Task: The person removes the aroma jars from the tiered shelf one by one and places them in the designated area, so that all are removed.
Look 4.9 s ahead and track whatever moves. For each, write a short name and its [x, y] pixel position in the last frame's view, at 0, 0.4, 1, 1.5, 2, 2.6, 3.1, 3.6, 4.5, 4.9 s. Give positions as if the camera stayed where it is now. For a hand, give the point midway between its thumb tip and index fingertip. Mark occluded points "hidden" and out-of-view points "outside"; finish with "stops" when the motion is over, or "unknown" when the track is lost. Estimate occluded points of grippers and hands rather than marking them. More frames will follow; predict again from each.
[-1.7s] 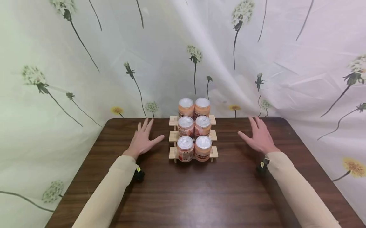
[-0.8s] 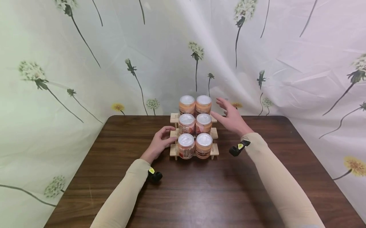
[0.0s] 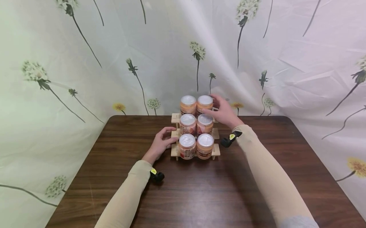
orange aroma jar with silver lid: [205, 104] [205, 105] [218, 105] [232, 108] [231, 118] [228, 127] stops
right hand: [198, 102] [196, 103] [209, 102] [223, 104] [223, 113] [220, 123] [219, 125] [221, 117] [194, 101] [183, 102]

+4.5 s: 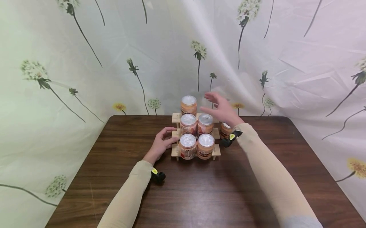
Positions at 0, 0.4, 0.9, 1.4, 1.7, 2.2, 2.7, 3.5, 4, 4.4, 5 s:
orange aroma jar with silver lid: [189, 105] [189, 105] [189, 105] [192, 104] [197, 102] [212, 101] [227, 106] [246, 113] [247, 121] [245, 127] [245, 129]
right hand: [195, 101] [184, 102] [179, 102] [182, 102] [187, 98] [202, 95] [217, 99] [237, 106] [238, 115] [236, 122] [237, 124]

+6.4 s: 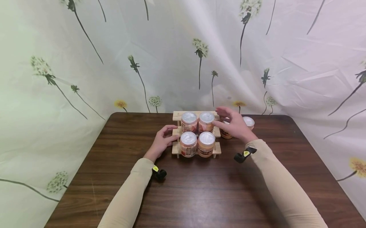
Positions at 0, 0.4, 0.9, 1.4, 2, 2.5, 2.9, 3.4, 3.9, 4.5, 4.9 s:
pink aroma jar with silver lid: [206, 122] [206, 122] [206, 122] [210, 121] [224, 120] [236, 122] [237, 129] [234, 136] [232, 140] stops
right hand: [207, 115] [202, 115] [197, 119] [201, 118] [215, 114] [227, 116] [228, 123] [227, 130] [224, 135] stops

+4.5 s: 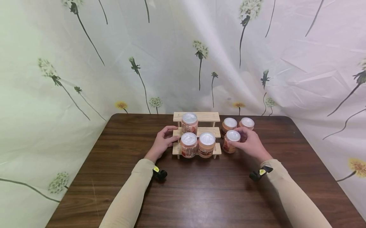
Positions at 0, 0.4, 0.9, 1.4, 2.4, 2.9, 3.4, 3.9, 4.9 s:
pink aroma jar with silver lid: [190, 123] [190, 123] [190, 123] [190, 123] [190, 123] [190, 122] [190, 122] [192, 122] [211, 116]
right hand: [223, 137] [224, 137] [224, 135] [219, 123] [184, 119] [180, 120] [180, 120] [182, 120] [202, 109]

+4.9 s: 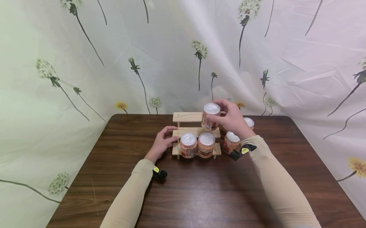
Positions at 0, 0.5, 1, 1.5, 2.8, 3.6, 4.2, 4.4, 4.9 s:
pink aroma jar with silver lid: [210, 117] [224, 116] [239, 118] [250, 122] [248, 140] stops
right hand: [201, 110] [216, 109] [230, 111] [242, 117] [241, 134] [241, 136] [242, 131] [240, 127] [214, 130]

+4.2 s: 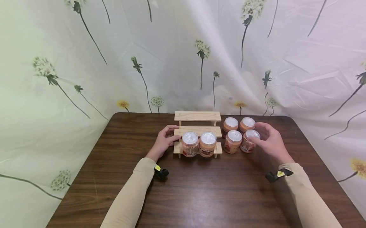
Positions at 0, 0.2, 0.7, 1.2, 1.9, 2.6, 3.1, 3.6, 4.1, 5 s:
orange aroma jar with silver lid: [208, 144] [208, 144] [208, 144] [208, 144] [207, 144] [214, 143] [222, 145] [234, 150] [236, 154] [236, 158]
right hand: [244, 130] [241, 126] [216, 129] [200, 138] [197, 141] [204, 139] [212, 140] [225, 144] [227, 150] [228, 153]

